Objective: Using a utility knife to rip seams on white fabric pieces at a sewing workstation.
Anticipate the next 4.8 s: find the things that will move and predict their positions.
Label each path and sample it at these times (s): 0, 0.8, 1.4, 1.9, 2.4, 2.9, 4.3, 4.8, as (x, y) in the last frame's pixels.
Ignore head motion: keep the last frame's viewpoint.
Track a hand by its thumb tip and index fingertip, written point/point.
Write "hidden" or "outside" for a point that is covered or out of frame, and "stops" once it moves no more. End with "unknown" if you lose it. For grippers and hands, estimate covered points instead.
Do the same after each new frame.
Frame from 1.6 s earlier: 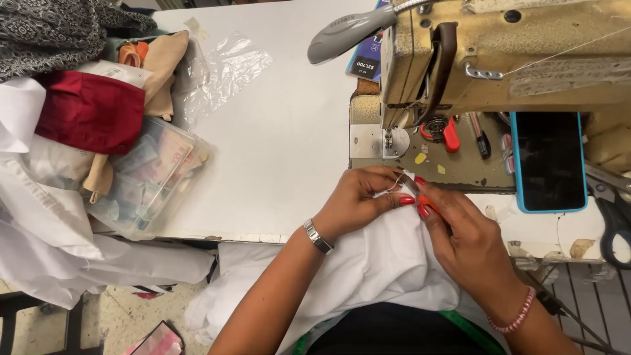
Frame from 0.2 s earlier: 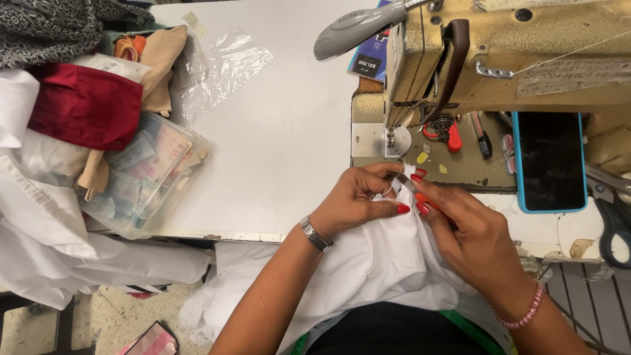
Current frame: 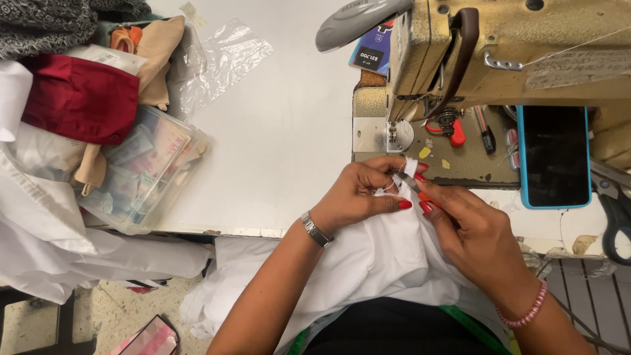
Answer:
orange utility knife: (429, 201) (438, 204) (435, 207) (558, 233) (449, 189) (476, 197) (430, 212) (433, 214)
white garment with trim strip: (385, 251) (385, 254) (387, 254) (384, 239) (407, 258) (407, 265) (397, 261) (401, 262)
left hand: (407, 203)/(407, 200) (406, 212)/(389, 210) (405, 215)/(391, 215) (352, 173)/(339, 177) (415, 206)/(417, 189) (430, 210)/(438, 212) (414, 208)/(417, 205) (414, 215)/(416, 210)
right hand: (429, 210)/(418, 182) (436, 213)/(423, 183) (441, 218)/(421, 190) (519, 233)/(527, 232) (419, 204)/(426, 206) (434, 190)/(439, 187) (437, 217)/(416, 195) (441, 221)/(418, 195)

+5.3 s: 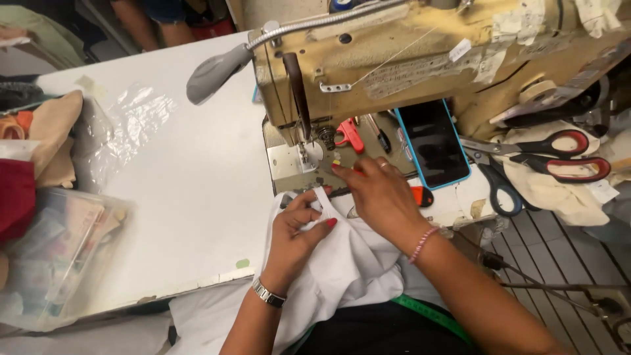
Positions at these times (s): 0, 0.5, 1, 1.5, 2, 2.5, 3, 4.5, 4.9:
orange utility knife: (389, 189) (373, 196) (373, 196) (368, 187) (359, 235) (346, 203) (327, 194) (333, 218) (329, 219)
white garment with trim strip: (345, 264) (347, 262) (347, 266) (326, 281) (334, 299) (324, 296) (316, 294) (326, 273) (326, 273)
left hand: (334, 224)/(330, 228) (331, 223)/(327, 229) (328, 230)/(324, 239) (306, 243)/(310, 240) (335, 271)/(339, 262) (334, 250)/(332, 268) (318, 248)/(311, 260) (319, 224)/(322, 220) (320, 225)/(323, 221)
right hand: (352, 185)/(338, 173) (405, 155)/(449, 111) (391, 177)/(415, 151) (376, 197)/(360, 173) (329, 251)/(322, 246) (323, 223)/(317, 211) (305, 218)/(305, 207) (343, 226)/(323, 208) (340, 225)/(314, 210)

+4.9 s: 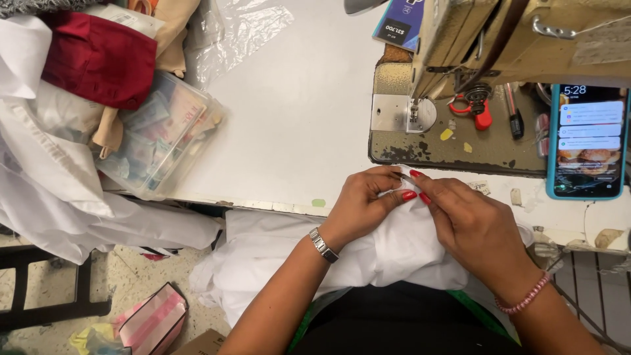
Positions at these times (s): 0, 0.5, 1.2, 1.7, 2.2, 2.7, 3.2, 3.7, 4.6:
orange utility knife: (428, 192) (428, 192) (439, 198) (432, 197) (430, 197) (456, 196) (462, 209) (458, 169) (441, 203)
white garment with trim strip: (399, 245) (399, 245) (400, 247) (401, 248) (401, 248) (402, 257) (400, 258) (405, 263) (398, 247)
left hand: (410, 195)/(412, 192) (410, 198)/(411, 195) (410, 204)/(415, 202) (409, 208)/(415, 205) (412, 210)/(411, 208) (413, 223)/(406, 221) (425, 224)/(417, 227) (430, 228)/(416, 229) (408, 198)/(410, 191)
right hand: (435, 202)/(415, 178) (436, 200)/(412, 173) (443, 204)/(421, 181) (439, 204)/(416, 179) (438, 208)/(413, 181) (421, 198)/(425, 197) (424, 210)/(450, 218) (420, 171)/(435, 148) (435, 213)/(428, 183)

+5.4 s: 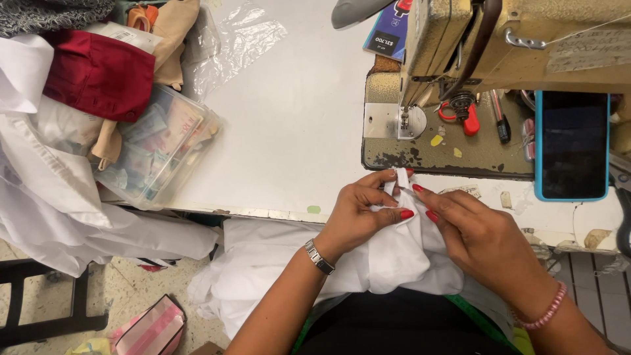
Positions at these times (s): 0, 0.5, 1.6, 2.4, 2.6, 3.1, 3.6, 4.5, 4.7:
orange utility knife: (434, 209) (435, 212) (463, 203) (453, 207) (458, 180) (425, 212) (429, 211) (425, 210) (432, 212)
white garment with trim strip: (392, 254) (392, 257) (396, 257) (401, 277) (403, 256) (391, 257) stops
left hand: (407, 215)/(403, 208) (407, 222)/(401, 216) (388, 212)/(389, 213) (436, 249)/(424, 253) (415, 200)/(412, 204) (403, 207)/(409, 202) (405, 215)/(406, 207) (406, 222)/(406, 217) (410, 226)/(409, 223)
right hand: (440, 220)/(414, 189) (442, 223)/(415, 197) (419, 196)/(423, 202) (420, 207)/(433, 187) (436, 189)/(453, 151) (430, 220)/(415, 196) (439, 223)/(418, 196) (431, 220)/(407, 192) (441, 224)/(416, 195)

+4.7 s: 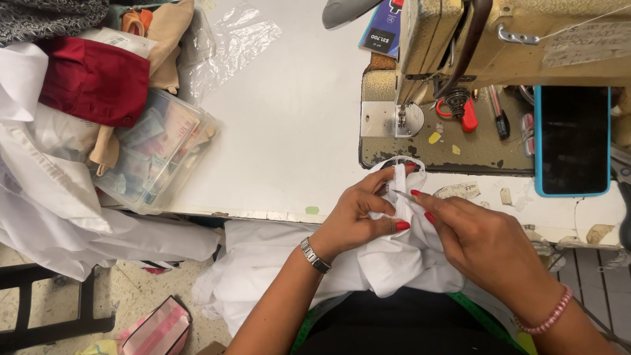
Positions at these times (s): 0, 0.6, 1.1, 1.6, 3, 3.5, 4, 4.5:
orange utility knife: (430, 210) (434, 213) (455, 210) (474, 209) (424, 198) (431, 199) (432, 201) (435, 206)
left hand: (407, 224)/(406, 221) (408, 228)/(402, 226) (389, 220)/(391, 210) (424, 230)/(424, 223) (410, 200)/(412, 197) (412, 206)/(409, 206) (408, 211)/(399, 217) (408, 216)/(407, 217)
right hand: (439, 222)/(413, 193) (435, 223)/(412, 195) (419, 205)/(436, 222) (436, 207)/(452, 176) (433, 205)/(410, 181) (438, 208)/(414, 183) (443, 210)/(414, 185) (444, 217)/(420, 189)

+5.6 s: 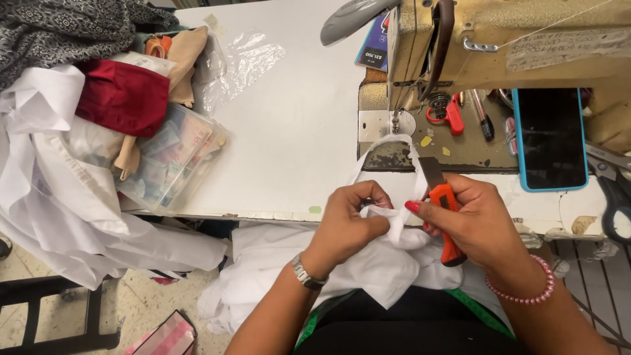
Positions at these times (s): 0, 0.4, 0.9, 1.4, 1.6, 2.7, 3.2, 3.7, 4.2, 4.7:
orange utility knife: (445, 208) (454, 209) (473, 201) (470, 176) (458, 177) (454, 193) (435, 199) (442, 200) stops
white garment with trim strip: (386, 266) (394, 265) (389, 267) (383, 274) (389, 273) (403, 241) (401, 250) stops
left hand: (381, 222)/(385, 214) (407, 212)/(392, 216) (421, 225)/(421, 222) (414, 231)/(413, 230) (419, 233)/(414, 237) (418, 187)/(418, 183) (416, 197)/(417, 191) (413, 199)/(415, 191) (416, 203)/(416, 197) (417, 207)/(417, 204)
right hand: (410, 206)/(429, 214) (418, 208)/(446, 221) (433, 196)/(449, 191) (435, 173)/(459, 162) (425, 183)/(448, 171) (457, 199)/(445, 172) (439, 206)/(423, 187) (447, 208)/(430, 188) stops

